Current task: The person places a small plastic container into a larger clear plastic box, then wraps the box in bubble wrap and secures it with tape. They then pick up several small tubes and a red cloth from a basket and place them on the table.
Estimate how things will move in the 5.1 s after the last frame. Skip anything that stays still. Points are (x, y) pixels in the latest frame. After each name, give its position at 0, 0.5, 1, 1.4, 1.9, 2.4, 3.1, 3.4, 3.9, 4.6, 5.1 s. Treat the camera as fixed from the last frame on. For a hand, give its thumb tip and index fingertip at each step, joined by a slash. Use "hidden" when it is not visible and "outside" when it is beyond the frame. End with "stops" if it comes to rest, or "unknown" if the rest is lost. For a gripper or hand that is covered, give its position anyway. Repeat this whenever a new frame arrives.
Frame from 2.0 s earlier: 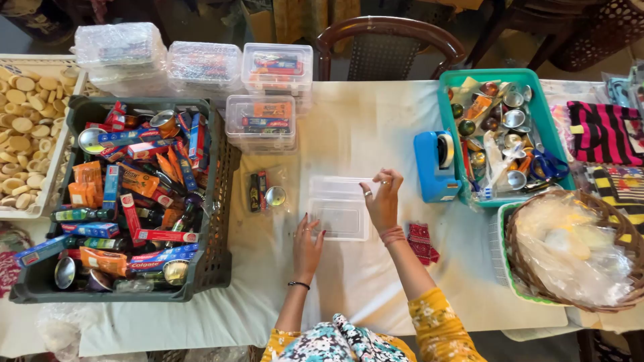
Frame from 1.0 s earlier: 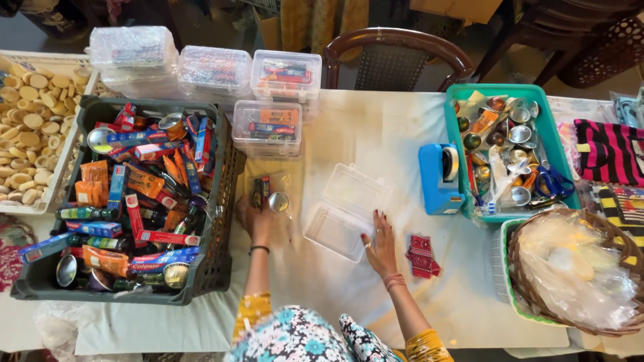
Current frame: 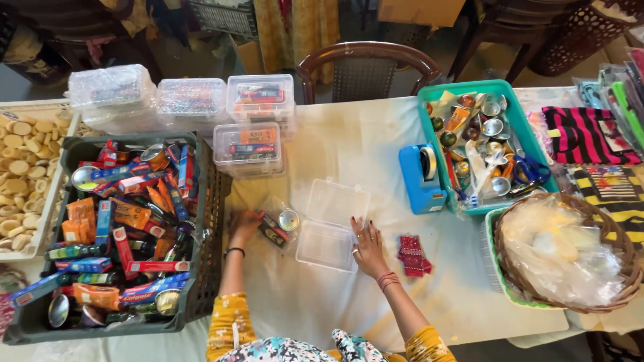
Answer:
clear plastic hinged box: (331, 231) (329, 232) (329, 232) (329, 232) (326, 234) (330, 229) (329, 235) (321, 251) (322, 253) (320, 252) (319, 257)
small clear packet of toiletries: (278, 223) (275, 223) (302, 225) (330, 248) (327, 255) (329, 255) (332, 253) (324, 259) stops
left hand: (265, 216)/(254, 215) (267, 226)/(257, 227) (287, 229)/(280, 234) (315, 250)/(308, 252) (314, 252)/(310, 231) (324, 256)/(327, 234) (336, 262)/(328, 238) (289, 251)/(261, 242) (311, 255)/(296, 236) (313, 259)/(298, 238) (316, 260)/(290, 241)
right hand: (355, 247)/(353, 218) (358, 257)/(378, 237) (357, 261)/(374, 240) (359, 261)/(374, 241) (334, 273)/(340, 249) (326, 275)/(335, 243) (373, 215)/(377, 206) (347, 246)/(344, 241) (332, 278)/(341, 254) stops

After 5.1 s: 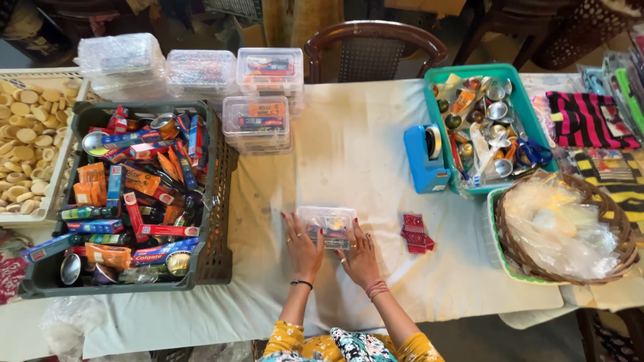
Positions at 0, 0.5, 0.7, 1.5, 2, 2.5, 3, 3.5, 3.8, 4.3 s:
clear plastic hinged box: (326, 226) (332, 217) (337, 221) stops
bubble wrap sheet: hidden hidden hidden hidden hidden hidden hidden hidden (291, 259) (307, 245)
left hand: (323, 231)/(298, 211) (314, 221)/(300, 207) (318, 228)/(306, 211) (254, 296)/(253, 286) outside (224, 346)/(203, 345) (232, 332)/(213, 336) outside/(229, 359) (319, 287)/(326, 275) (342, 303)/(338, 270)
right hand: (337, 250)/(347, 225) (346, 238)/(357, 216) (363, 230)/(373, 214) (359, 235)/(371, 223) (363, 245)/(369, 232) (369, 250)/(373, 236) (371, 262)/(377, 244) (370, 260)/(374, 243) (368, 258)/(371, 242) (346, 246)/(350, 238)

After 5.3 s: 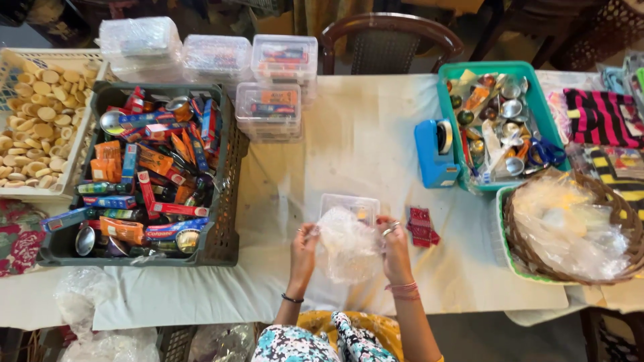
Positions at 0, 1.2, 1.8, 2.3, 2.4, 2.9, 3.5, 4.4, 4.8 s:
bubble wrap sheet: (347, 242) (354, 229) (340, 244) (341, 209) (341, 214) (331, 206) (315, 214) (302, 212) (299, 221)
left hand: (319, 232)/(321, 230) (323, 219)/(323, 218) (318, 219)/(324, 218) (335, 233)/(317, 211) (332, 230)/(318, 214) (337, 225)/(330, 214) (344, 232)/(334, 213) (340, 233)/(340, 227) (331, 239)/(330, 238)
right hand: (383, 224)/(379, 220) (395, 202)/(397, 206) (347, 232)/(351, 214) (359, 216)/(359, 211) (363, 215)/(363, 211) (361, 218)/(363, 210) (353, 224)/(352, 216) (351, 226)/(351, 221) (383, 211)/(382, 210)

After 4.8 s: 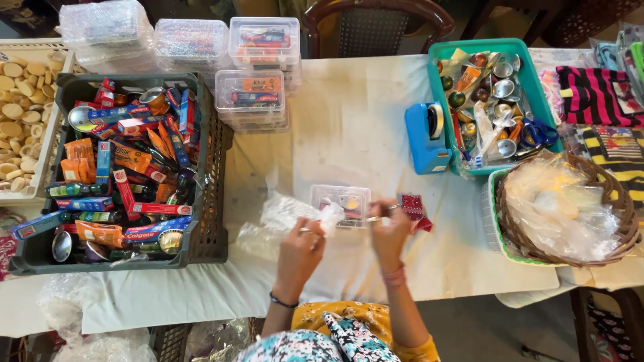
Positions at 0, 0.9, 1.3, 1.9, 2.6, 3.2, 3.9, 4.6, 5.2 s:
bubble wrap sheet: (289, 219) (293, 223) (313, 220) (340, 181) (351, 198) (342, 206) (320, 176) (322, 180) (284, 175)
left hand: (322, 236)/(321, 235) (326, 231)/(315, 221) (331, 231)/(322, 217) (328, 199)/(326, 189) (306, 200)/(298, 191) (281, 195)/(288, 212) (270, 195)/(267, 180) (274, 198)/(283, 198) (286, 193)/(299, 199)
right hand: (375, 205)/(374, 204) (334, 234)/(333, 218) (346, 217)/(340, 209) (354, 186)/(355, 185) (406, 184)/(400, 187) (401, 183)/(399, 186) (395, 200)/(392, 186) (380, 182)/(371, 177) (353, 184)/(349, 187)

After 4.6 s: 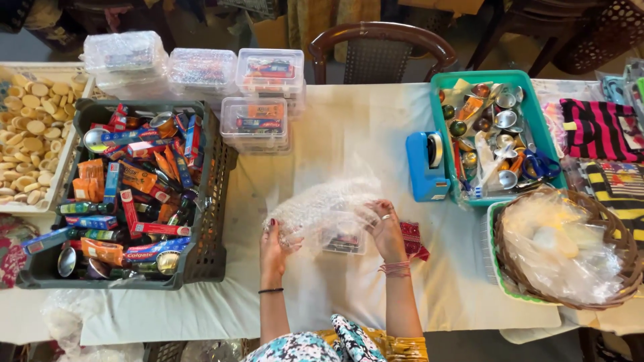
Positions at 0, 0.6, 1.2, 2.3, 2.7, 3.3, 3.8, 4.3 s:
clear plastic hinged box: (341, 233) (341, 233) (341, 233) (351, 237) (389, 223) (393, 212) (373, 213) (343, 222)
small clear packet of toiletries: (341, 238) (341, 238) (341, 238) (353, 242) (389, 227) (391, 214) (373, 216) (362, 220)
bubble wrap sheet: (324, 206) (288, 199) (314, 210) (286, 223) (307, 224) (310, 219) (310, 221) (323, 228)
left hand: (276, 222)/(285, 221) (288, 217)/(301, 223) (284, 226)/(290, 231) (318, 242)/(310, 232) (324, 250)/(329, 230) (346, 248)/(339, 221) (358, 259)/(365, 247) (366, 269)/(374, 253)
right hand: (380, 210)/(372, 204) (355, 211)/(351, 213) (369, 209)/(375, 204) (368, 249)/(375, 212) (392, 233)/(430, 202) (395, 224)/(415, 201) (395, 207)/(402, 189) (333, 240)/(321, 221)

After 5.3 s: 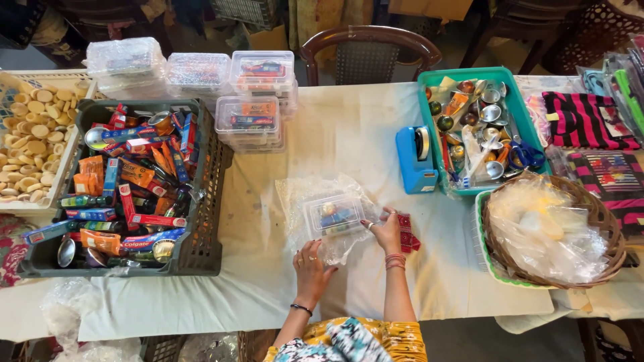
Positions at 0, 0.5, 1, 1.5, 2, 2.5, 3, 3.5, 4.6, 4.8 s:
clear plastic hinged box: (335, 215) (335, 215) (334, 217) (334, 216) (335, 213) (339, 215) (335, 233) (337, 234) stops
bubble wrap sheet: (320, 213) (326, 213) (327, 208) (324, 206) (323, 204) (330, 211) (327, 222) (325, 220) (324, 226) (333, 228)
left hand: (334, 268)/(324, 245) (314, 246)/(311, 243) (331, 247)/(328, 237) (328, 232)/(325, 230) (341, 226)/(330, 204) (341, 219)/(332, 198) (341, 236)/(334, 216) (340, 235)/(334, 216) (340, 233)/(330, 217) (341, 233)/(324, 221)
right hand: (363, 221)/(383, 207) (385, 230)/(378, 219) (378, 212)/(381, 207) (344, 229)/(343, 226) (349, 215)/(352, 215) (375, 215)/(384, 207) (378, 207)/(378, 206) (376, 199)/(386, 190) (342, 218)/(342, 216) (346, 233)/(343, 229)

